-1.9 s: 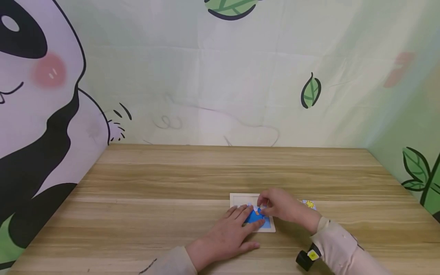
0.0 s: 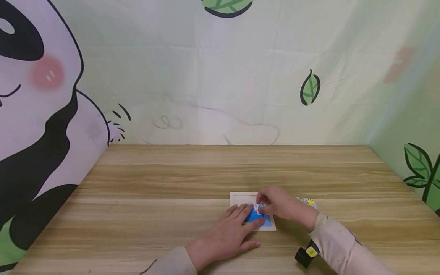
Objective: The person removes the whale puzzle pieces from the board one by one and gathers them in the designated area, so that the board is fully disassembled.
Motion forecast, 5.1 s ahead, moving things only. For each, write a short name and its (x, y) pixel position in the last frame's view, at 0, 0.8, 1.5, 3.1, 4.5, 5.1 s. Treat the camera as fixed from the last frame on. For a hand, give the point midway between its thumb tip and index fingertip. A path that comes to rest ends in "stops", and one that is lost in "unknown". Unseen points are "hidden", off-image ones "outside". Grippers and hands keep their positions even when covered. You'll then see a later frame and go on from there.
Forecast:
whale tail puzzle piece: (261, 210) (261, 210) (263, 210) (293, 204) (314, 217) (313, 217)
right hand: (253, 202) (253, 200) (254, 199) (282, 194) (300, 205) (299, 205)

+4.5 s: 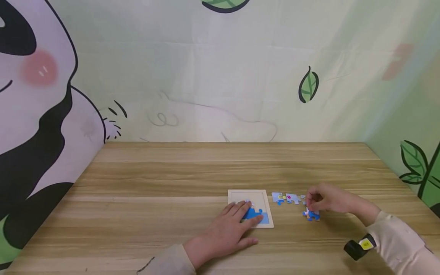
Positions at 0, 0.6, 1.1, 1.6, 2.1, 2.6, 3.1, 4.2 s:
right hand: (297, 202) (297, 202) (297, 201) (297, 194) (286, 189) (272, 190) (260, 192) (245, 196)

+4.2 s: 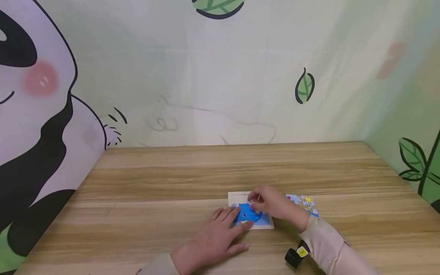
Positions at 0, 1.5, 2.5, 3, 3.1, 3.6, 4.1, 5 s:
blue whale body puzzle piece: (247, 210) (248, 209) (257, 204) (264, 201) (266, 201) (274, 201) (282, 204) (294, 211)
right hand: (244, 198) (244, 195) (251, 190) (257, 188) (259, 188) (266, 187) (273, 190) (284, 195)

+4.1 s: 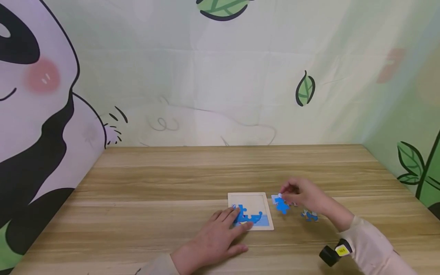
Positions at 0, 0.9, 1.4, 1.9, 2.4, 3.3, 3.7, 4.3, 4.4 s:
blue whale body puzzle piece: (282, 205) (294, 212) (296, 214) stops
right hand: (274, 191) (284, 197) (286, 200) (286, 202) (286, 203) (285, 200) (283, 196) (277, 190) (275, 190)

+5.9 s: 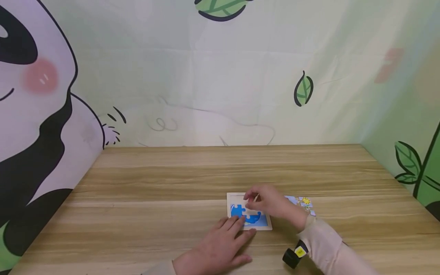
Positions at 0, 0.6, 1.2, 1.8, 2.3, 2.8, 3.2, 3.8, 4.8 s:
whale head puzzle piece: (237, 210) (237, 210) (237, 210) (237, 209) (238, 208) (241, 206) (248, 202) (262, 199) (275, 204)
right hand: (241, 198) (236, 201) (236, 200) (235, 199) (236, 199) (240, 196) (246, 192) (258, 190) (270, 195)

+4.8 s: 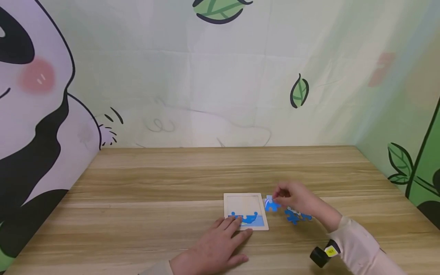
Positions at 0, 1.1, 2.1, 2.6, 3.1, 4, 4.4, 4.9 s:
whale head puzzle piece: (272, 204) (277, 213) (275, 213) (275, 216) (275, 216) hidden hidden hidden
right hand: (267, 195) (271, 203) (268, 201) (263, 202) (259, 202) (252, 207) (251, 210) (251, 211)

